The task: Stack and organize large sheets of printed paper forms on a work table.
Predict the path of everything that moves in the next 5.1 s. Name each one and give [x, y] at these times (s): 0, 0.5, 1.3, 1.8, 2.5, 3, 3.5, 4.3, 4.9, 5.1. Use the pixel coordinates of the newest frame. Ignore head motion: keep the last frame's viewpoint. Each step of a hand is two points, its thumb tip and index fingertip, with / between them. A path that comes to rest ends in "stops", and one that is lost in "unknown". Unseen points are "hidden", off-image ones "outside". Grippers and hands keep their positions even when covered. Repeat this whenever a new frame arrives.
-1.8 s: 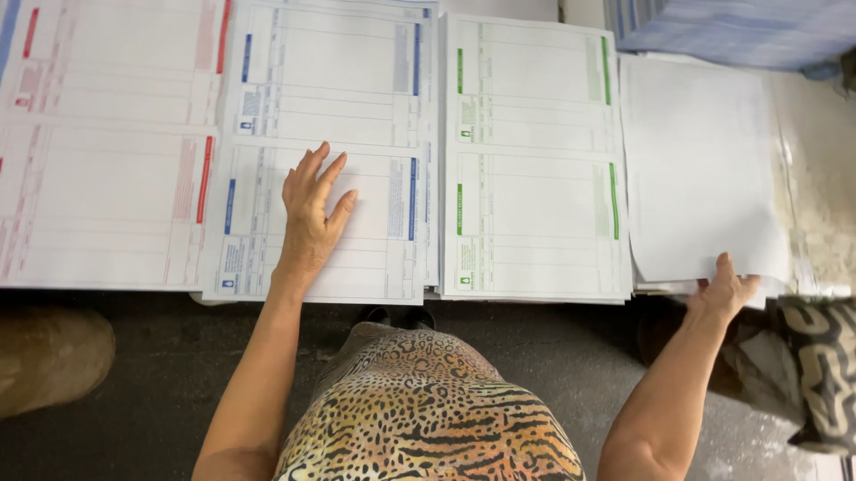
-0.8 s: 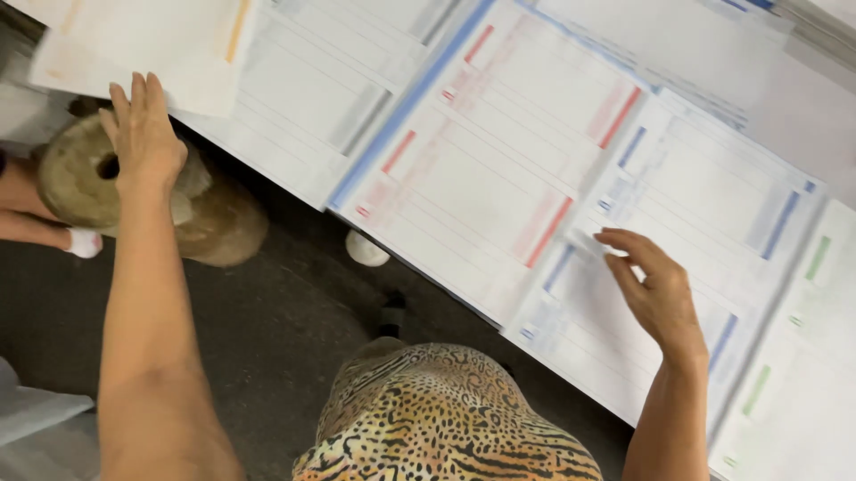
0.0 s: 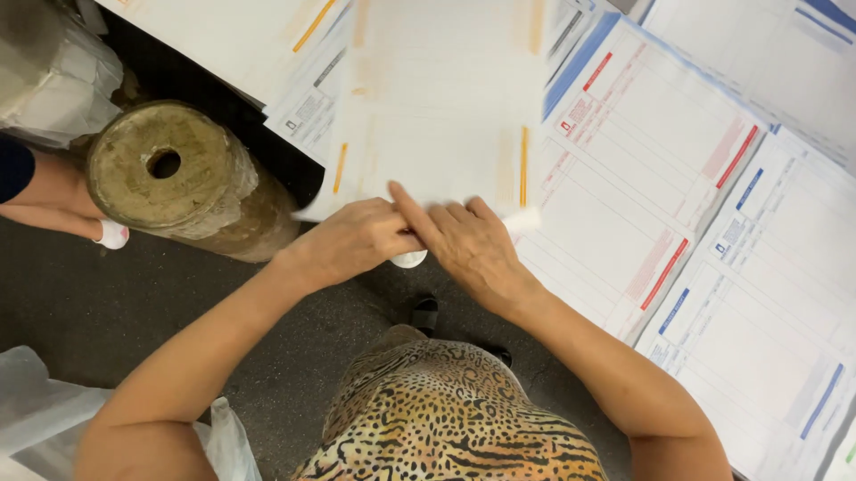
orange-printed form with gathered sheets: [435, 107] [491, 113] [551, 89] [729, 152] [701, 271] [694, 262] outside outside outside outside
orange-printed form with gathered sheets: [227, 33] [236, 23] [246, 11] [451, 117] [437, 92] [494, 91] [772, 302] [618, 201] [749, 280] [746, 281]
left hand: [397, 234]/[410, 231] [229, 100]/[234, 79] [225, 29]/outside [410, 225]/[427, 207] [382, 171]/[363, 174] [387, 112]/[388, 88] [543, 342]/[574, 324] [468, 208]/[462, 204] [562, 309]/[584, 267] [562, 365]/[594, 285]
right hand: [445, 228]/[397, 183] [400, 233]/[416, 201] [489, 160]/[493, 152] [641, 233]/[650, 229] [563, 347]/[580, 336] [571, 342]/[581, 349] [814, 412]/outside outside unknown

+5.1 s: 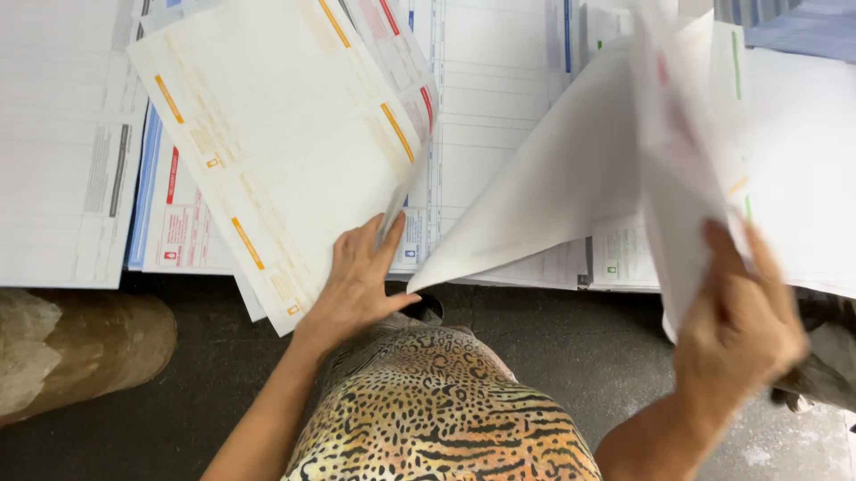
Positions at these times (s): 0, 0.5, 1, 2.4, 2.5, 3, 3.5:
orange-printed form with gathered sheets: [689, 174] [714, 184] [723, 156] [702, 10] [639, 71] [633, 152] [636, 160]
orange-printed form with gathered sheets: [274, 154] [353, 156] [368, 159] [351, 168] [349, 169] [324, 171] [314, 165]
left hand: [418, 298]/[395, 214] [480, 282]/[473, 221] [372, 197]/[388, 208] [436, 282]/[444, 273] [428, 293]/[428, 287] [382, 293]/[381, 280] [353, 258]/[348, 254]
right hand: [734, 246]/[713, 263] [704, 250]/[716, 225] [685, 249]/[697, 215] [615, 182]/[638, 103] [618, 200]/[637, 126] [612, 302]/[607, 305] [610, 305]/[608, 294]

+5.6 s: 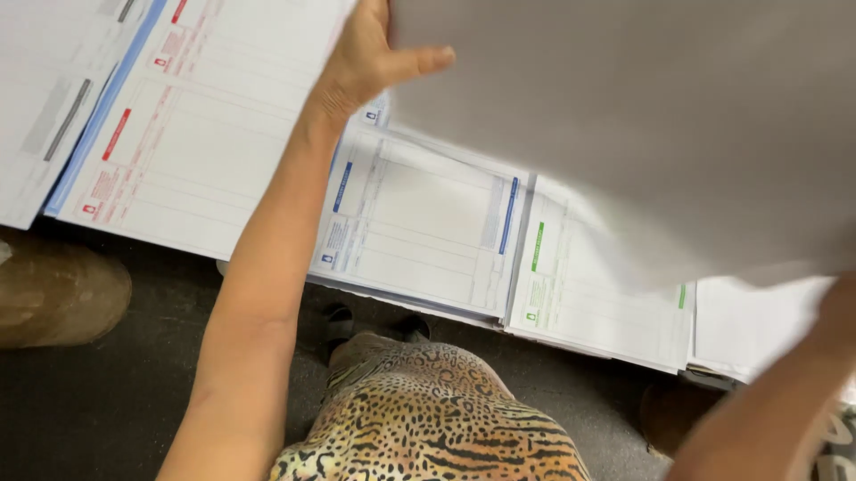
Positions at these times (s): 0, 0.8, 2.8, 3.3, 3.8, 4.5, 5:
orange-printed form with gathered sheets: [629, 120] [676, 185] hidden hidden hidden hidden hidden
large blank white sheet: hidden hidden hidden outside [48, 71] [404, 74] [480, 118]
left hand: [453, 68]/outside [439, 113]/[437, 71] outside outside outside [496, 190]/[508, 192] [608, 225]/[617, 232]
right hand: [753, 205]/[821, 182] [795, 253]/[813, 245] unknown

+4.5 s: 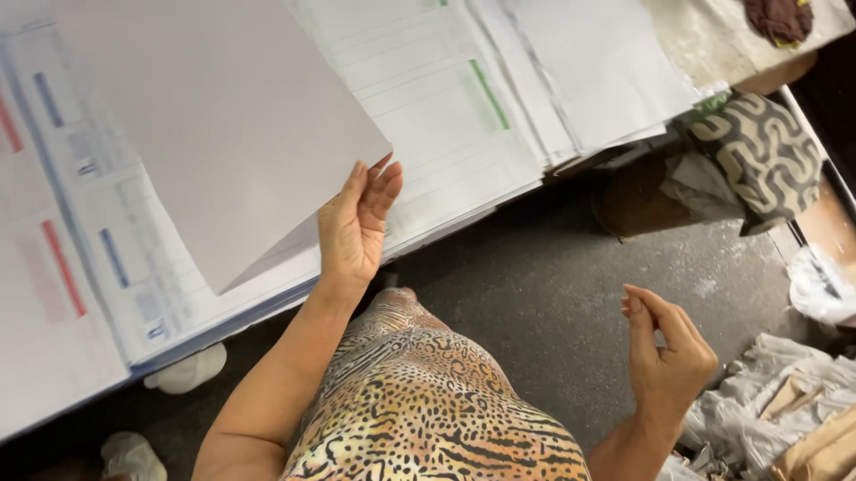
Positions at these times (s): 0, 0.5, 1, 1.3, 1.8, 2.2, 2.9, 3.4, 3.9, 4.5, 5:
large blank white sheet: [221, 120] [358, 89] [252, 158] stops
thick stack of collated white forms: [588, 67] [588, 67] [523, 53] [474, 40] [426, 70] [456, 59] [554, 54] [541, 52] [485, 121] outside [573, 42]
left hand: [360, 168]/[372, 163] [481, 134]/[495, 134] [501, 147]/[511, 139] [508, 158]/[484, 109] [428, 132]/[421, 131] [437, 129]/[431, 134] [478, 166]/[471, 142] [402, 85]/[354, 59] [415, 142]/[399, 117] [378, 138]/[388, 166] [418, 108]/[399, 94]
right hand: [635, 294]/[635, 285] [658, 147]/[651, 144] [608, 119]/[595, 123] [513, 139]/[513, 125] [527, 100]/[521, 102] [578, 109]/[520, 124] [606, 135]/[607, 126] [660, 81]/[655, 75] [560, 104]/[570, 79] [767, 6]/[776, 5] [722, 30]/outside

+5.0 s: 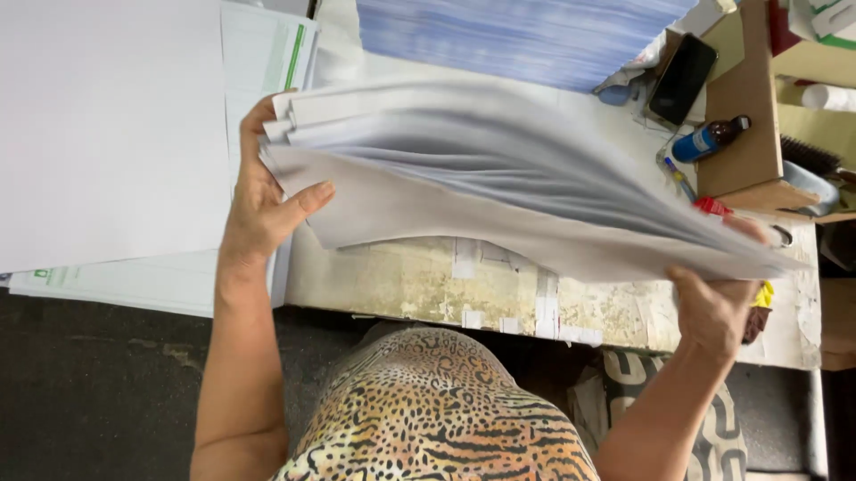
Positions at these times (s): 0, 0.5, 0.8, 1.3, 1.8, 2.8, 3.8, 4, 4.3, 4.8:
thick stack of collated white forms: [515, 187] [473, 192] [488, 177] [399, 207] [457, 224] [468, 219] [430, 231] [418, 224] [449, 219] [509, 146]
left hand: [334, 164]/[321, 140] [313, 187]/[307, 163] [367, 152]/[384, 136] [352, 156]/[357, 133] [372, 190]/[363, 168] [311, 209]/[277, 170] [361, 191]/[382, 158] [358, 179]/[366, 153] [355, 207]/[346, 161] [303, 167]/[307, 176]
right hand: [672, 253]/[716, 223] [602, 250]/[616, 226] [590, 205]/[600, 193] [495, 285]/[475, 239] [547, 230]/[557, 216] [621, 263]/[671, 221] [552, 269]/[534, 240] [508, 285]/[478, 253] [525, 219]/[546, 191] [675, 238]/[658, 255]

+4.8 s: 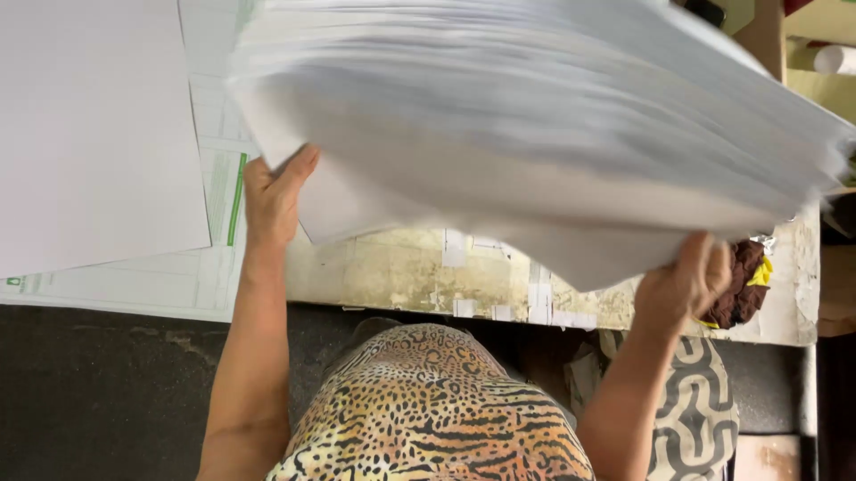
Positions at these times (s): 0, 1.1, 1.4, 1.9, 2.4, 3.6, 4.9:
thick stack of collated white forms: [528, 140] [521, 168] [512, 156] [506, 161] [414, 195] [525, 181] [827, 209]
left hand: [315, 159]/[317, 168] [338, 136]/[325, 116] [333, 129]/[322, 114] [368, 125]/[367, 115] [369, 152]/[364, 132] [334, 183]/[328, 181] [490, 197]/[497, 172]
right hand: [695, 238]/[676, 255] [686, 232]/[702, 230] [665, 218]/[690, 202] [617, 190]/[621, 182] [542, 263]/[501, 250] [676, 251]/[686, 249] [779, 82]/[762, 56]

